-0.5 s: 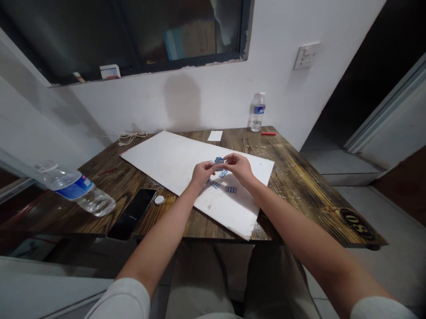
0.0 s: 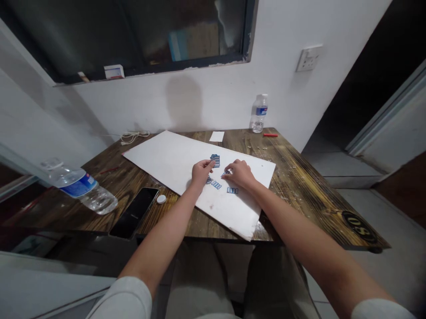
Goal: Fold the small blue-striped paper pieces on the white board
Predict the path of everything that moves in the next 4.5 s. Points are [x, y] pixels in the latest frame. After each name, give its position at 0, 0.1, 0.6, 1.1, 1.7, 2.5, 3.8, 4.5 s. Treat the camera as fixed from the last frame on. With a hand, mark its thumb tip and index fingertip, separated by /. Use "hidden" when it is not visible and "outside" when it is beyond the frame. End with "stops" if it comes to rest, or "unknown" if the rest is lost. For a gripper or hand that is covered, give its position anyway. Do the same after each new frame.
bunch of blue-striped paper pieces: [215, 160] [214, 161] [217, 162] [223, 166] [207, 159] [221, 164] [206, 159] [217, 160]
small blue-striped paper piece: [216, 185] [216, 185] [216, 185] [216, 185] [217, 184] [224, 166] hidden hidden
small blue-striped paper piece: [209, 181] [209, 181] [209, 181] [209, 181] [209, 181] hidden [216, 167] [219, 164]
left hand: [215, 162]/[215, 165] [215, 162]/[214, 164] [218, 164]/[216, 167] [224, 170]/[222, 171] [207, 159]/[206, 163] [222, 167]/[220, 169] [206, 159]/[205, 164] [218, 163]/[216, 167]
right hand: [221, 175]/[226, 171] [222, 176]/[226, 171] [222, 167]/[226, 165] [221, 163]/[227, 166] [217, 189]/[213, 181] [224, 163]/[227, 165] [220, 169]/[217, 171] [222, 167]/[219, 170]

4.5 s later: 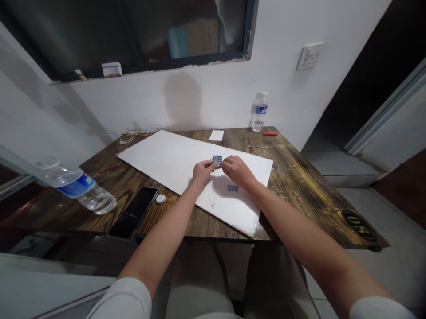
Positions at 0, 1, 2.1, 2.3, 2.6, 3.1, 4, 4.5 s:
bunch of blue-striped paper pieces: [217, 159] [208, 158] [220, 163] [206, 158] [196, 156] [202, 157] [217, 158] [192, 156]
small blue-striped paper piece: [233, 188] [232, 185] [222, 165] [210, 161] stops
left hand: [218, 162]/[216, 167] [209, 159]/[208, 162] [221, 166]/[219, 169] [208, 159]/[207, 162] [196, 156]/[197, 160] [203, 157]/[202, 162] [219, 162]/[217, 166] [193, 158]/[194, 160]
right hand: [222, 166]/[219, 169] [229, 182]/[229, 182] [223, 165]/[226, 161] [229, 184]/[225, 175] [230, 186]/[227, 179] [228, 183]/[228, 178] [218, 165]/[217, 163] [218, 178]/[216, 173]

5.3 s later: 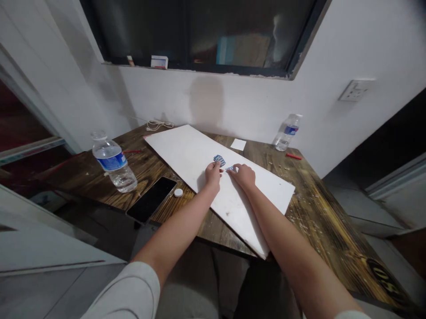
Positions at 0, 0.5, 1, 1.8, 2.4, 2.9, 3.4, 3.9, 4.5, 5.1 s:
bunch of blue-striped paper pieces: [219, 161] [221, 159] [228, 162] [232, 163] [229, 161] [229, 162] [227, 161] [228, 161] [229, 162] [225, 161]
left hand: [220, 162]/[221, 164] [220, 161]/[221, 164] [226, 164]/[224, 167] [233, 165]/[230, 167] [230, 162]/[227, 165] [229, 163]/[226, 166] [227, 164]/[225, 167] [227, 164]/[226, 168] [229, 165]/[227, 168] [224, 163]/[223, 166]
right hand: [229, 170]/[234, 167] [234, 167]/[234, 166] [235, 164]/[238, 163] [237, 160]/[235, 160] [233, 170]/[231, 165] [232, 169]/[231, 169] [236, 162]/[235, 165] [231, 163]/[231, 165] [230, 165]/[232, 168] [227, 173]/[230, 170]

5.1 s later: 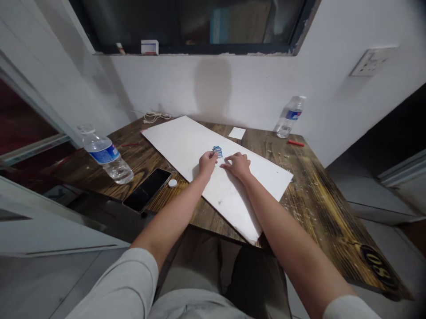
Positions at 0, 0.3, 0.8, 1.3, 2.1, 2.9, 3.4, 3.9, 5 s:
right hand: [220, 163]/[225, 160] [220, 163]/[224, 161] [220, 163]/[222, 160] [220, 163]/[222, 163] [223, 166]/[218, 167] [222, 165]/[218, 164] [223, 163]/[224, 163] [227, 152]/[228, 155] [224, 154]/[225, 148]

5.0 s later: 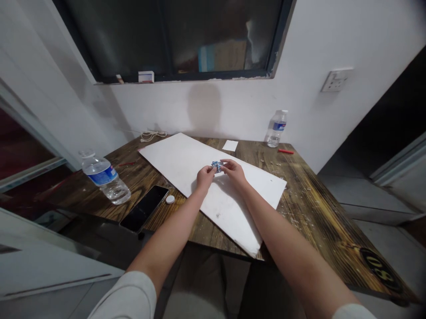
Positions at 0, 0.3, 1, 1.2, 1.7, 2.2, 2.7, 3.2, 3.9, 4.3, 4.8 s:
right hand: [220, 167]/[220, 162] [220, 167]/[223, 167] [220, 167]/[223, 169] stops

